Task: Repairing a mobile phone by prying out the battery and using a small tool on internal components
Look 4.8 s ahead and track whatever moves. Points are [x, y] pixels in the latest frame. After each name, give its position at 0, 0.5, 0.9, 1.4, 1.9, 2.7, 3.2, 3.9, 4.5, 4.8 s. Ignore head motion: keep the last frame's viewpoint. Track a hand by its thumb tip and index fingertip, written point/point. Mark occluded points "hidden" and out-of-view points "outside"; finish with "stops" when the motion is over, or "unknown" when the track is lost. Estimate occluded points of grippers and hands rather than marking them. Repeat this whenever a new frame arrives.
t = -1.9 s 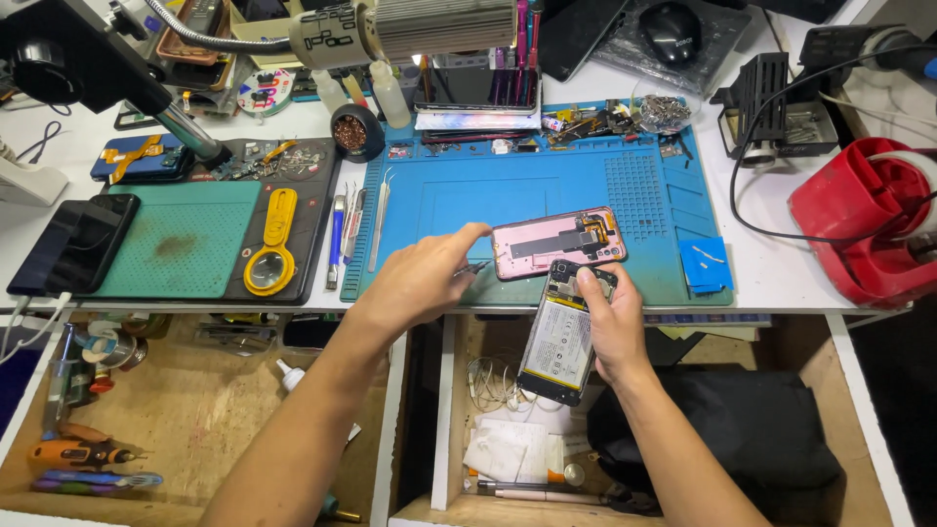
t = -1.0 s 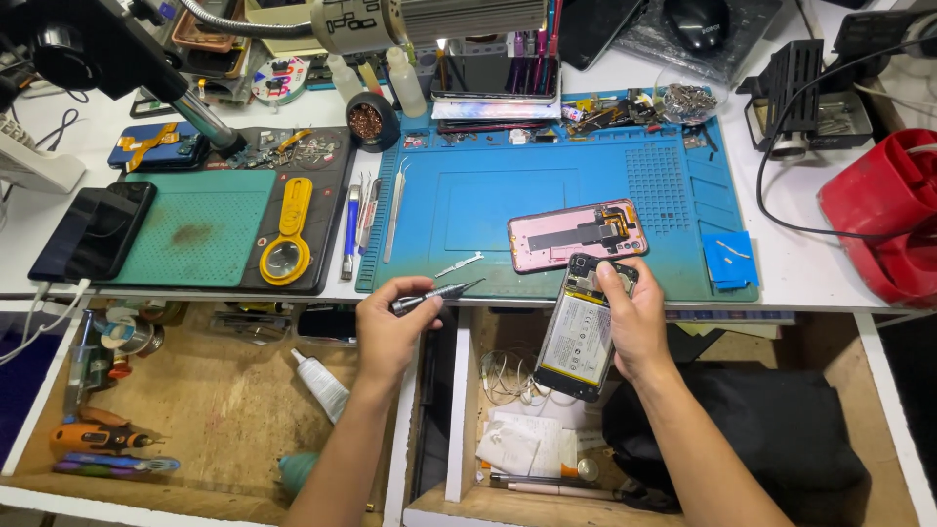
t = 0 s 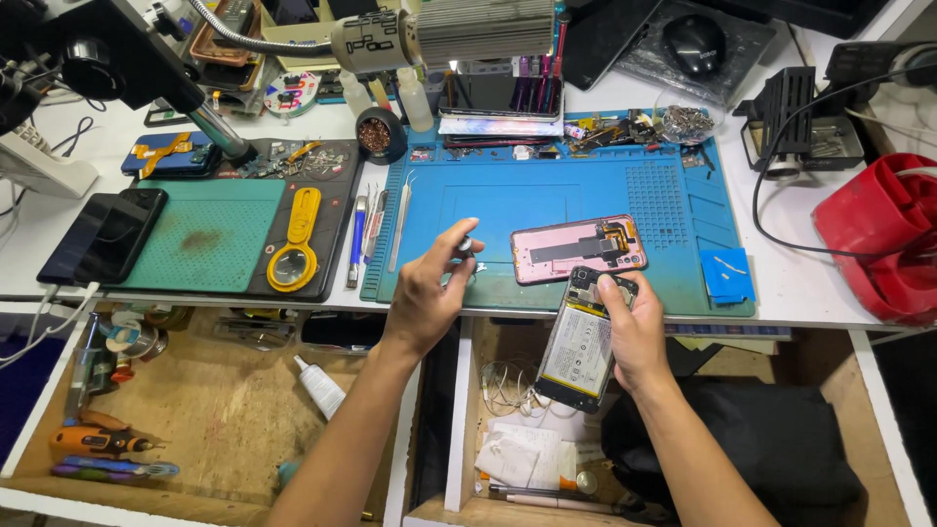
opened phone body with exposed battery: [583, 340] [584, 342] [567, 371] [568, 370] [570, 374] [572, 374] [572, 373] [571, 371] [573, 379] [577, 384]
precision screwdriver: [463, 250] [457, 253] [479, 275] [483, 285] [479, 284] [479, 285] [478, 284] [474, 283] stops
left hand: [470, 262]/[475, 219] [469, 262]/[431, 220] [490, 280]/[435, 245] [490, 289]/[438, 255] [488, 291]/[435, 253] [489, 291]/[435, 253] [487, 290]/[434, 253] [489, 290]/[431, 250] [484, 290]/[422, 248] [484, 292]/[423, 247]
right hand: [594, 275]/[595, 283] [591, 275]/[594, 282] [562, 299]/[565, 310] [559, 299]/[561, 310] [562, 299]/[565, 310] [565, 299]/[566, 310] [563, 300]/[565, 311] [563, 296]/[567, 309] [559, 302]/[562, 317] [559, 304]/[563, 319]

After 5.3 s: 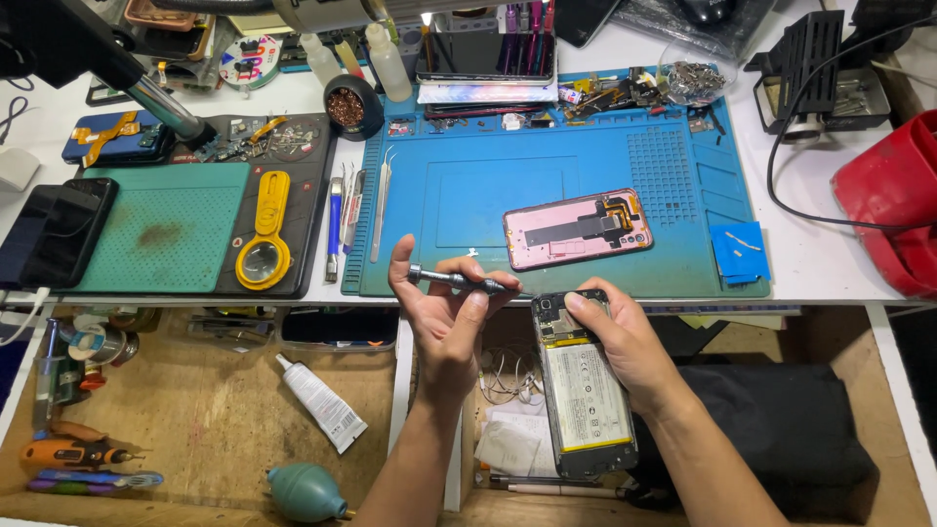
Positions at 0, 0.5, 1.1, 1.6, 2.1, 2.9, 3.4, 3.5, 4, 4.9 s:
opened phone body with exposed battery: [584, 385] [585, 385] [582, 377] [581, 353] [570, 363] [567, 361] [568, 361] [568, 362] [568, 365] [568, 370]
precision screwdriver: [463, 281] [463, 281] [458, 281] [472, 288] [461, 288] [459, 288] [460, 288] [460, 288] [459, 290] [484, 301]
left hand: [480, 290]/[405, 241] [480, 291]/[406, 241] [476, 289]/[400, 245] [500, 289]/[466, 281] [472, 274]/[436, 275] [473, 272]/[433, 277] [473, 272]/[434, 277] [473, 273]/[434, 277] [483, 275]/[433, 277] [521, 300]/[479, 263]
right hand: [563, 296]/[567, 312] [563, 295]/[568, 313] [563, 295]/[566, 311] [586, 279]/[586, 288] [564, 292]/[566, 301] [562, 298]/[564, 305] [558, 298]/[560, 305] stops

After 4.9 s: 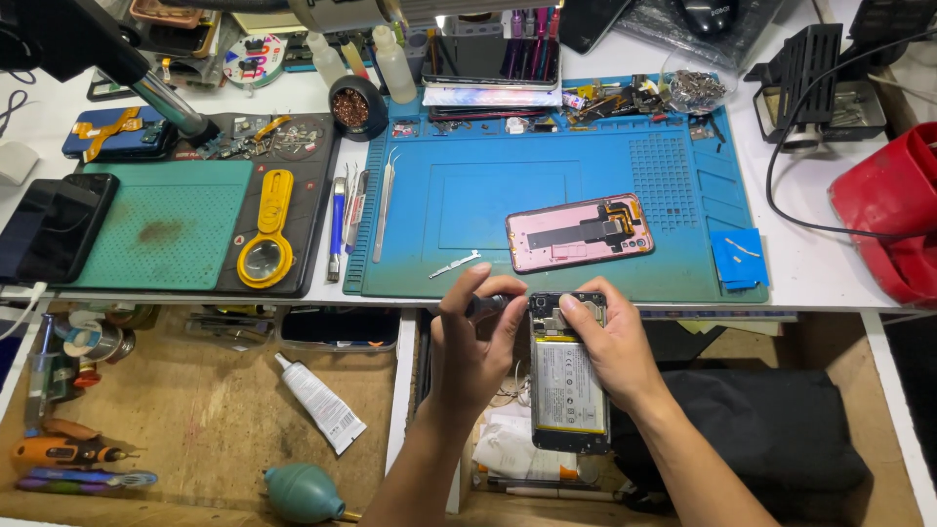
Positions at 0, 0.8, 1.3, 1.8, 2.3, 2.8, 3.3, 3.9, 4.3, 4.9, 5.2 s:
precision screwdriver: [489, 303] hidden hidden hidden [538, 259] [540, 262] [545, 260] [548, 259] [550, 267] [544, 258] [549, 257]
left hand: [525, 303]/[486, 266] [562, 266]/[578, 224] [556, 267]/[567, 234] [560, 256]/[569, 220] [564, 252]/[559, 209] [576, 255]/[562, 213] [558, 261]/[584, 226] [565, 250]/[573, 218] [581, 273]/[584, 225] [554, 265]/[581, 232] [569, 253]/[574, 202]

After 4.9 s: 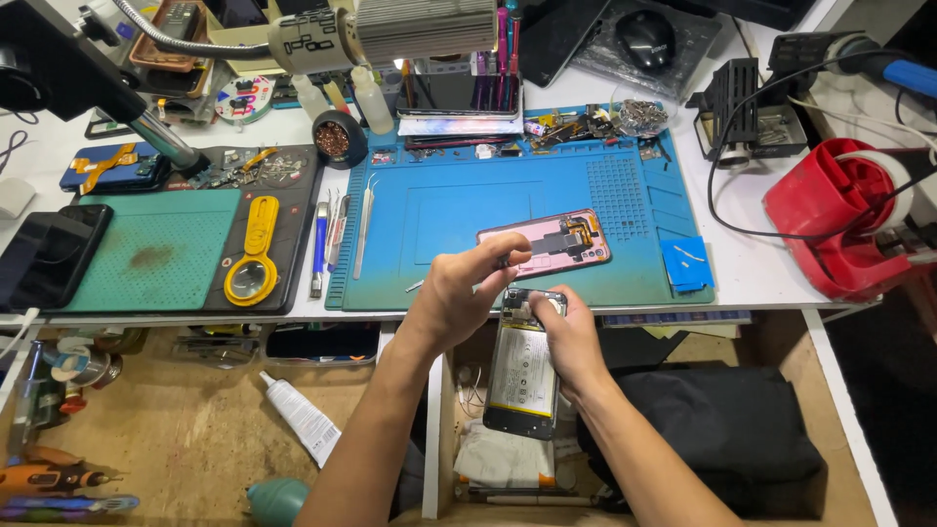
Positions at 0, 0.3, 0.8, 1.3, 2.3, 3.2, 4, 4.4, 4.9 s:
opened phone body with exposed battery: [524, 365] [524, 364] [524, 365] [533, 357] [538, 354] [517, 330] [518, 331] [520, 329] [514, 335]
precision screwdriver: [502, 263] [506, 263] [503, 264] [451, 243] [465, 297] [452, 304] [459, 306] [457, 305] [464, 313]
left hand: [513, 271]/[532, 239] [525, 259]/[523, 213] [526, 263]/[534, 227] [455, 242]/[430, 205] [461, 290]/[427, 265] [443, 295]/[418, 281] [462, 302]/[423, 282] [462, 302]/[422, 280] [477, 318]/[439, 289]
right hand: [526, 292]/[531, 304] [528, 292]/[532, 303] [528, 291]/[532, 302] [543, 285]/[544, 296] [561, 284]/[564, 284] [529, 306]/[569, 247] [533, 299]/[528, 294] [546, 294]/[538, 303] [545, 292]/[538, 323]

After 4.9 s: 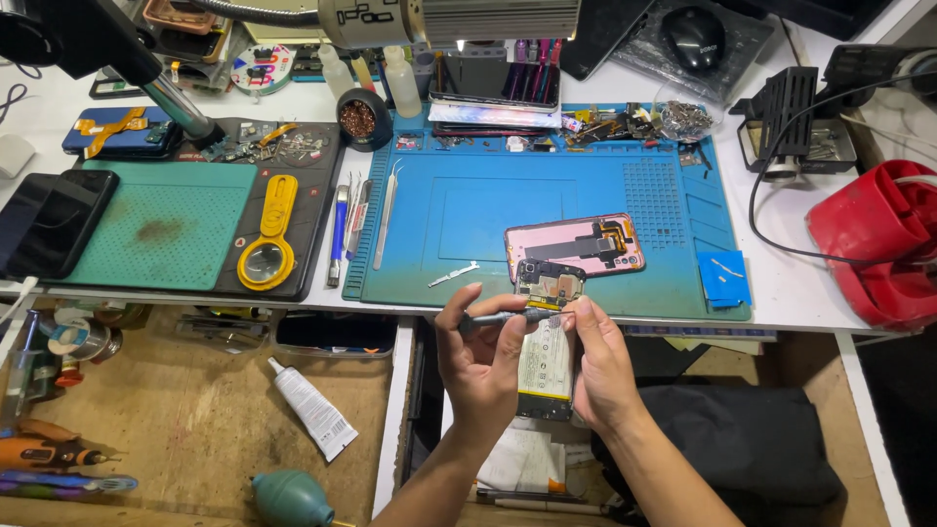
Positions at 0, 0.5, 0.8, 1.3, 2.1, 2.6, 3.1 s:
opened phone body with exposed battery: [546, 341] [546, 342] [540, 355] [532, 362] [532, 345] [533, 345] [530, 355]
precision screwdriver: [505, 318] [507, 312] [499, 309] [496, 307] [451, 304] [453, 303] [471, 304]
left hand: [518, 324]/[480, 291] [515, 319]/[481, 275] [500, 315]/[469, 255] [493, 314]/[452, 251] [470, 304]/[427, 269] [472, 305]/[433, 266] [485, 300]/[479, 276]
right hand: [582, 298]/[571, 329] [575, 299]/[568, 329] [556, 307]/[559, 337] [570, 305]/[542, 336] [541, 329]/[591, 255] [539, 330]/[589, 254] [531, 337]/[556, 264]

